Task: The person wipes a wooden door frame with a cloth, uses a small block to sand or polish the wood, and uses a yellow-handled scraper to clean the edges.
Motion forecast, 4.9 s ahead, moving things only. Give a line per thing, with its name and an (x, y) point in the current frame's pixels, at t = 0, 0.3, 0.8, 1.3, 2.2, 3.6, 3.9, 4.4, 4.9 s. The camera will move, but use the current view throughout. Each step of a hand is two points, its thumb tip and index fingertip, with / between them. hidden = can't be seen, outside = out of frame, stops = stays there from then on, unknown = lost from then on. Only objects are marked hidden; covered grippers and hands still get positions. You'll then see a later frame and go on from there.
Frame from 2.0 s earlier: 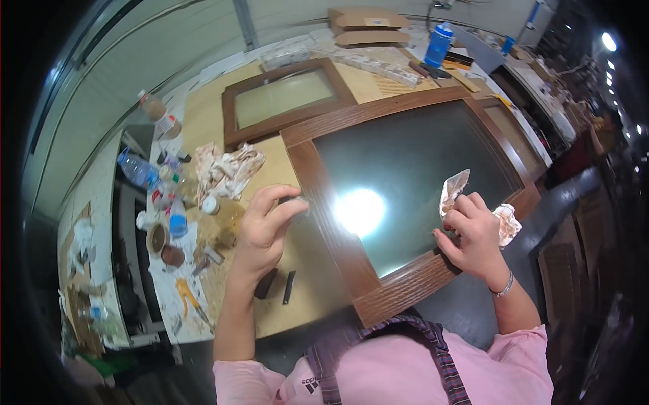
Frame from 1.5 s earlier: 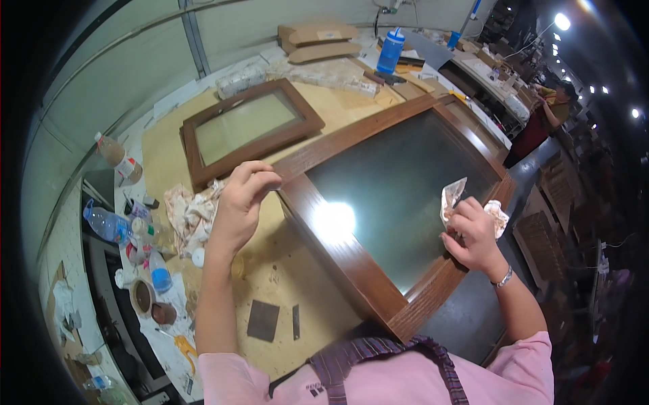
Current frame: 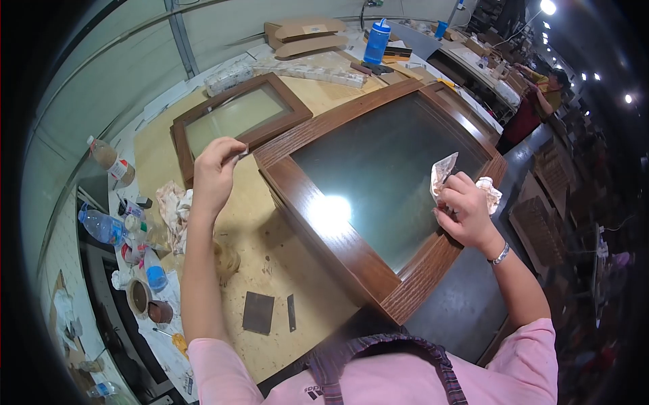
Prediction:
large wooden door frame with glass panel: (383, 177) (381, 176) (387, 176) (389, 177) (394, 184) (406, 170) (413, 164) (416, 168) (416, 170)
stained white cloth: (461, 185) (462, 186) (463, 183) (460, 185) (456, 189) (215, 148) (330, 218) (319, 247) (368, 272)
small sanding block: (243, 154) (336, 269) (303, 231) (272, 191) (234, 343) hidden (241, 348) stops
left hand: (235, 157)/(240, 147) (309, 272)/(333, 266) (310, 268)/(334, 257) (257, 199)/(266, 187) (225, 344)/(224, 343) (207, 126)/(213, 123) (342, 257)/(347, 235) (285, 232)/(278, 197) (360, 276)/(362, 266)
right hand: (439, 212)/(446, 205) (440, 212)/(446, 205) (438, 207)/(444, 202) (431, 209)/(437, 203) (433, 206)/(441, 201) (396, 262)/(404, 255) (396, 261)/(401, 252) stops

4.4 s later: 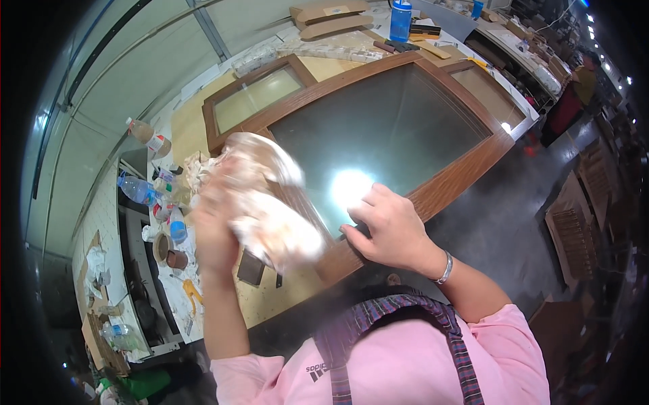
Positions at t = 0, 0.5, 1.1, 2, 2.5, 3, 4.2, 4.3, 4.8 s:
large wooden door frame with glass panel: (375, 137) (374, 138) (367, 144) (375, 147) (369, 152) (390, 137) (362, 137) (369, 133) (372, 141)
stained white cloth: (264, 202) (322, 236) (230, 140) (284, 146) (364, 75) (433, 83) (406, 192) (407, 186) (422, 160)
thin dark metal blade: (279, 279) (279, 279) (279, 279) (279, 279) (279, 279) (279, 279) (279, 279) (280, 264) (237, 221)
left hand: (230, 186)/(234, 161) (315, 238)/(313, 228) (229, 134)/(226, 128) (287, 148)/(286, 119) (372, 64)/(375, 57) (426, 83)/(437, 80) (268, 274)/(267, 270) (280, 271)/(271, 267) (240, 236)/(234, 227)
right hand: (347, 226)/(357, 219) (348, 227)/(357, 218) (345, 233)/(354, 226) (466, 125)/(471, 109) (467, 130)/(469, 128) (470, 128)/(471, 127) (430, 204)/(403, 170) (430, 195)/(419, 173) (445, 176)/(433, 156)

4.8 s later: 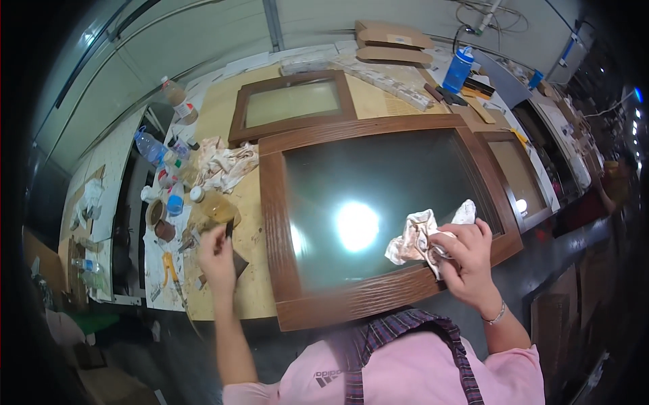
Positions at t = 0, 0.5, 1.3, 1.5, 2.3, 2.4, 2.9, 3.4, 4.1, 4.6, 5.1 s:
large wooden door frame with glass panel: (383, 202) (434, 193) (409, 198) (411, 198) (411, 198) (411, 198) (411, 198) (411, 198) (377, 201) (368, 194) (408, 186)
stained white cloth: (426, 238) (503, 252) (498, 257) (497, 257) (500, 273) (499, 277) (531, 228) (470, 118) (501, 232) (425, 229) (455, 219)
small sanding block: (201, 281) hidden hidden hidden hidden hidden hidden hidden hidden (201, 282) (290, 234)
thin dark metal blade: (229, 229) (463, 156) (464, 124) (473, 144) (472, 145) (431, 104) (378, 94) (386, 98) (208, 272) (256, 286) hidden
left hand: (228, 240)/(226, 229) (435, 156)/(444, 152) (441, 127)/(445, 124) (452, 136)/(455, 134) (458, 141)/(460, 137) (419, 103)/(418, 100) (370, 97)/(366, 95) (381, 100)/(378, 98) (208, 275)/(205, 272) (204, 283)/(198, 280) (272, 245)/(261, 215)
right hand: (442, 260)/(437, 238) (507, 257)/(520, 265) (497, 255)/(502, 252) (495, 254)/(500, 253) (500, 268)/(505, 267) (499, 271)/(505, 270) (540, 218)/(541, 217) (472, 107)/(467, 105) (498, 230)/(496, 224) (419, 258)/(413, 220) (351, 274)/(343, 228)

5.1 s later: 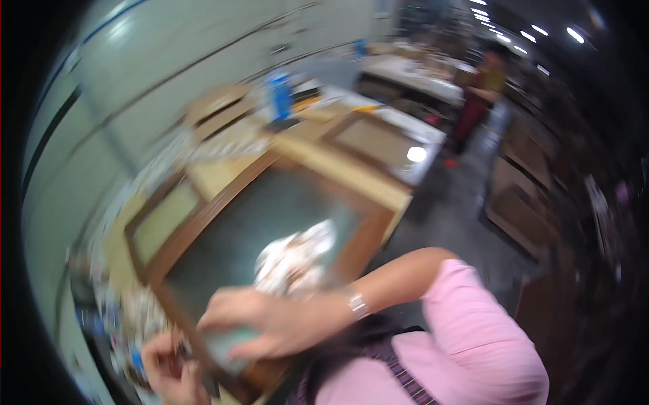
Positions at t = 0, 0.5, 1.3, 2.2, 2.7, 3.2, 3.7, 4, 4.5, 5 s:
large wooden door frame with glass panel: (262, 248) (317, 202) (261, 262) (262, 261) (265, 257) (267, 253) (273, 246) (275, 243) (308, 232) (284, 250)
stained white cloth: (292, 261) (294, 275) (296, 290) (296, 291) (293, 288) (291, 286) (289, 273) (297, 267) (318, 236) (291, 237)
small sanding block: (185, 349) (228, 252) (289, 156) (286, 163) (314, 178) (365, 203) (403, 217) (405, 221) (350, 276) (374, 281)
left hand: (187, 360)/(168, 344) (331, 219)/(307, 192) (285, 284)/(268, 274) (285, 288)/(269, 275) (281, 285)/(266, 274) (278, 284)/(263, 272) (274, 274)/(262, 266) (282, 268)/(272, 257) (330, 282)/(329, 259) (369, 288)/(361, 285)
right hand: (236, 355)/(206, 328) (320, 210)/(313, 199) (294, 157)/(283, 153) (293, 163)/(282, 163) (322, 176)/(312, 177) (370, 198)/(363, 201) (408, 212)/(399, 211) (414, 221)/(401, 212) (371, 274)/(340, 273) (301, 234)/(294, 224)

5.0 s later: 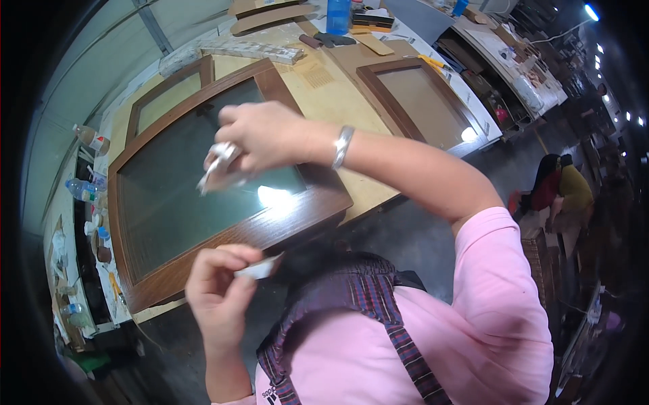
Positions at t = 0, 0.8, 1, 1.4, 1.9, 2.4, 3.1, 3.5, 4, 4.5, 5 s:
large wooden door frame with glass panel: (208, 177) (203, 173) (196, 174) (190, 184) (189, 181) (161, 202) (165, 194) (166, 190) (166, 192) (159, 199) (101, 232)
stained white cloth: (223, 165) (238, 152) (241, 149) (246, 154) (259, 139) (223, 253) (228, 248) (229, 251) (233, 250) (207, 247) (111, 267)
small sanding block: (261, 267) (316, 221) (192, 294) (162, 313) (148, 300) (125, 283) (132, 288) (138, 291) (137, 283) (136, 280) (86, 294)
left hand: (250, 271)/(240, 263) (317, 257)/(319, 229) (199, 316)/(191, 290) (171, 336)/(159, 313) (148, 320)/(144, 304) (127, 298)/(122, 289) (128, 305)/(122, 291) (131, 300)/(128, 290) (125, 299)/(121, 290) (128, 279)/(130, 279) (120, 295)/(99, 246)
right hand: (237, 165)/(235, 151) (246, 153)/(244, 136) (250, 155)/(247, 136) (259, 157)/(248, 137) (265, 149)/(246, 134) (231, 260)/(225, 248) (236, 263)/(233, 244) (234, 264)/(238, 247) (232, 267)/(239, 247) (206, 260)/(198, 242) (108, 280)/(109, 248)

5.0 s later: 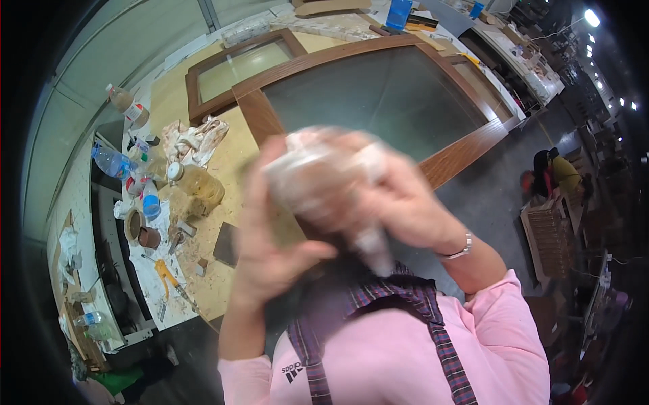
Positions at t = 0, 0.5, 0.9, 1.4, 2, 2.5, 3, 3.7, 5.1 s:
large wooden door frame with glass panel: (370, 111) (370, 119) (383, 112) (391, 108) (423, 104) (382, 118) (400, 113) (380, 117) (356, 120)
stained white cloth: (324, 182) (230, 194) (293, 119) (274, 97) (364, 90) (427, 92) (420, 64) (308, 64) (351, 113)
left hand: (309, 239)/(261, 167) (213, 204)/(221, 177) (266, 134)/(268, 107) (269, 132)/(269, 106) (336, 110)/(344, 82) (438, 90)/(458, 91) (418, 82)/(436, 80) (279, 93)/(305, 85) (182, 292)/(174, 289)
right hand: (349, 191)/(328, 152) (394, 172)/(409, 175) (388, 177)/(405, 178) (381, 183)/(395, 186) (419, 157)/(440, 117) (472, 110)/(469, 121) (474, 112)/(472, 124) (478, 113)/(478, 122) (384, 135)/(379, 118)

